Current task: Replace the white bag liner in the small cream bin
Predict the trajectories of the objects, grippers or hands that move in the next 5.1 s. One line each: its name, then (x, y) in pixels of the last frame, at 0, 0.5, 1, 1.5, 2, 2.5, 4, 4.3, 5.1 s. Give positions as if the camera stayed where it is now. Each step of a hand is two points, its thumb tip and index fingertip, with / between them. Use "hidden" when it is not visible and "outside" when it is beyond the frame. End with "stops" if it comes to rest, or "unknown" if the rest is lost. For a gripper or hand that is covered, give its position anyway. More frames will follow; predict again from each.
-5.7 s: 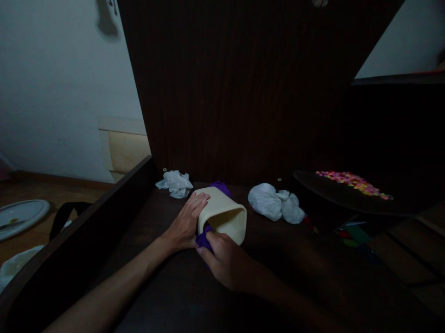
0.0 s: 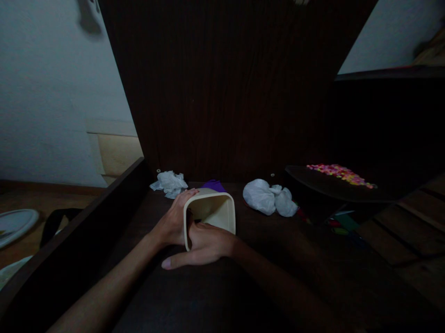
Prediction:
small cream bin: (209, 215) (210, 216) (217, 207) (215, 214) (211, 216) (210, 215) (210, 218) stops
purple wiping cloth: hidden (195, 242) (206, 233) (197, 226) (199, 234) hidden (206, 246) (209, 224) (215, 235)
left hand: (202, 234)/(197, 196) (200, 234)/(198, 194) (198, 226)/(200, 193) (201, 225)/(199, 198) (202, 227)/(197, 196) (201, 225)/(197, 199) (202, 232)/(198, 197) stops

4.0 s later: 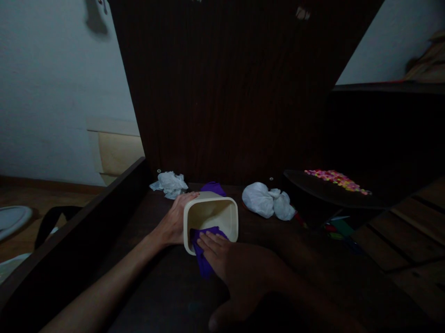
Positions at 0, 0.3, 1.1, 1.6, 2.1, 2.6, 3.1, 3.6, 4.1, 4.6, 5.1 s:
small cream bin: (211, 219) (213, 219) (212, 220) (214, 220) (214, 224) (213, 222) (212, 218) (212, 215) (213, 216) (219, 205) (210, 217)
purple wiping cloth: (206, 247) (208, 226) (215, 236) (215, 235) (216, 234) (209, 239) (201, 238) (192, 236) (208, 228) (204, 219) (198, 247)
left hand: (202, 233)/(200, 198) (204, 235)/(201, 198) (203, 233)/(202, 198) (205, 234)/(205, 201) (203, 234)/(204, 201) (203, 235)/(203, 200) (201, 231)/(199, 197) (200, 224)/(199, 195) (203, 235)/(199, 191) (202, 229)/(200, 194) (203, 235)/(198, 197)
right hand: (210, 324)/(195, 242) (204, 291)/(198, 224) (222, 313)/(208, 234) (201, 285)/(199, 236) (220, 306)/(209, 233) (203, 326)/(202, 238) unknown

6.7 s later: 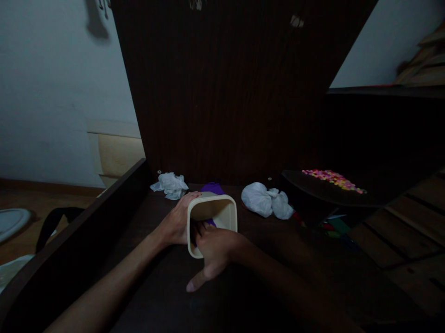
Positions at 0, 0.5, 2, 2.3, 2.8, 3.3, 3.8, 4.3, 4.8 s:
small cream bin: (212, 217) (216, 221) (216, 220) (216, 223) (217, 223) (215, 223) (213, 217) (217, 205) (213, 217)
purple wiping cloth: (207, 227) (214, 233) hidden (221, 229) (222, 229) (221, 229) (226, 230) (212, 226) (206, 236)
right hand: (194, 296)/(191, 232) (210, 309)/(208, 232) (205, 291)/(202, 227) (216, 284)/(215, 236) (229, 250)/(216, 241) (229, 247)/(214, 241) (231, 246)/(226, 247) (208, 241)/(202, 232) (194, 276)/(196, 240)

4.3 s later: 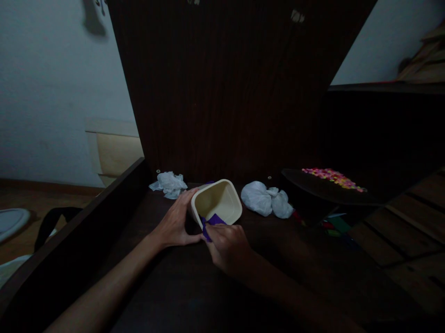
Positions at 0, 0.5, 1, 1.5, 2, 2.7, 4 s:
small cream bin: (216, 204) (213, 216) (213, 216) (215, 219) (213, 217) (214, 217) (216, 222)
purple wiping cloth: (211, 226) (206, 236) (203, 222) (214, 230) (203, 228) hidden (220, 231)
left hand: (205, 234)/(199, 191) (204, 231)/(200, 195) (204, 231)/(203, 198) stops
right hand: (207, 241)/(201, 232) (193, 276)/(195, 240) (182, 286)/(185, 234) (211, 301)/(207, 227) (198, 305)/(190, 233) (205, 276)/(199, 223) (223, 258)/(215, 234)

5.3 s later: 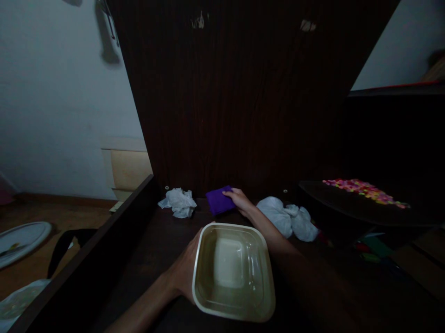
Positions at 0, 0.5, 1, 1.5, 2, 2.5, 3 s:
small cream bin: (233, 270) (232, 256) (231, 249) (231, 243) stops
white plastic bag liner: (179, 202) (179, 202) (179, 203) (210, 191) (228, 173) (221, 161) (217, 167)
left hand: (221, 292)/(218, 229) (224, 302)/(219, 229) (225, 310)/(224, 225) (228, 284)/(215, 218) (184, 235)/(194, 207) (205, 169)/(203, 167) (192, 138)/(197, 143)
right hand: (219, 191)/(220, 193) (218, 204)/(215, 199) (187, 206)/(190, 204) (215, 164)/(218, 168) (239, 141)/(245, 148) (238, 124)/(247, 134) (245, 163)/(256, 136)

